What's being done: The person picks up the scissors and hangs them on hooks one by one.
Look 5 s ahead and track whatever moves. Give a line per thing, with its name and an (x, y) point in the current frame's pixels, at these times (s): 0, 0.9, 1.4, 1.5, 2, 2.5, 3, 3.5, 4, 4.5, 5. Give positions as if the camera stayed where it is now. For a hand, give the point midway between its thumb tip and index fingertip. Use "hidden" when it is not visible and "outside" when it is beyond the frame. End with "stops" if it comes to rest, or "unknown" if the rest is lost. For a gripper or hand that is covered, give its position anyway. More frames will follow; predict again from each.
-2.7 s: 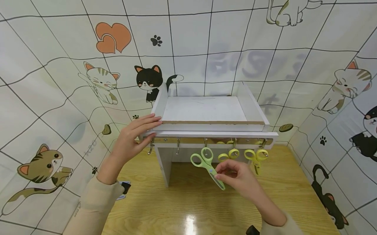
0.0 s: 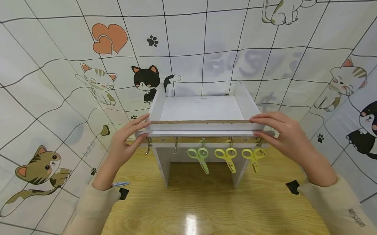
light blue scissors: hidden (109, 199) (109, 199) (109, 199) (110, 198) (111, 200) (111, 200) (108, 203) (109, 203) (117, 182) (130, 163)
left hand: (150, 129) (108, 168) (108, 195) (112, 198) (114, 200) (115, 204) (115, 204) (115, 211) (117, 211) (125, 190) (141, 175)

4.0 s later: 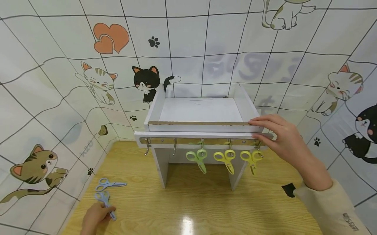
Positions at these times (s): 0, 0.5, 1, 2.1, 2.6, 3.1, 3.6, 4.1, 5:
light blue scissors: (106, 204) (114, 182) (129, 163) (166, 167) (171, 166) (174, 160) stops
left hand: (113, 212) (123, 191) (139, 175) (173, 180) (176, 179) (162, 171) (123, 168) (107, 185) (117, 183)

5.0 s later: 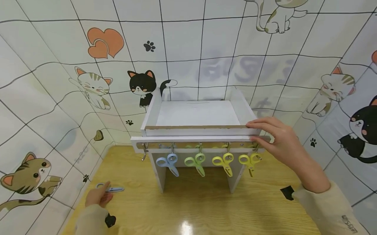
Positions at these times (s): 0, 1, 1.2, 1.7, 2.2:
light blue scissors: (108, 190) (111, 188) (111, 171) (113, 146) (132, 170)
left hand: (113, 189) (114, 188) (116, 172) (119, 151) (133, 174)

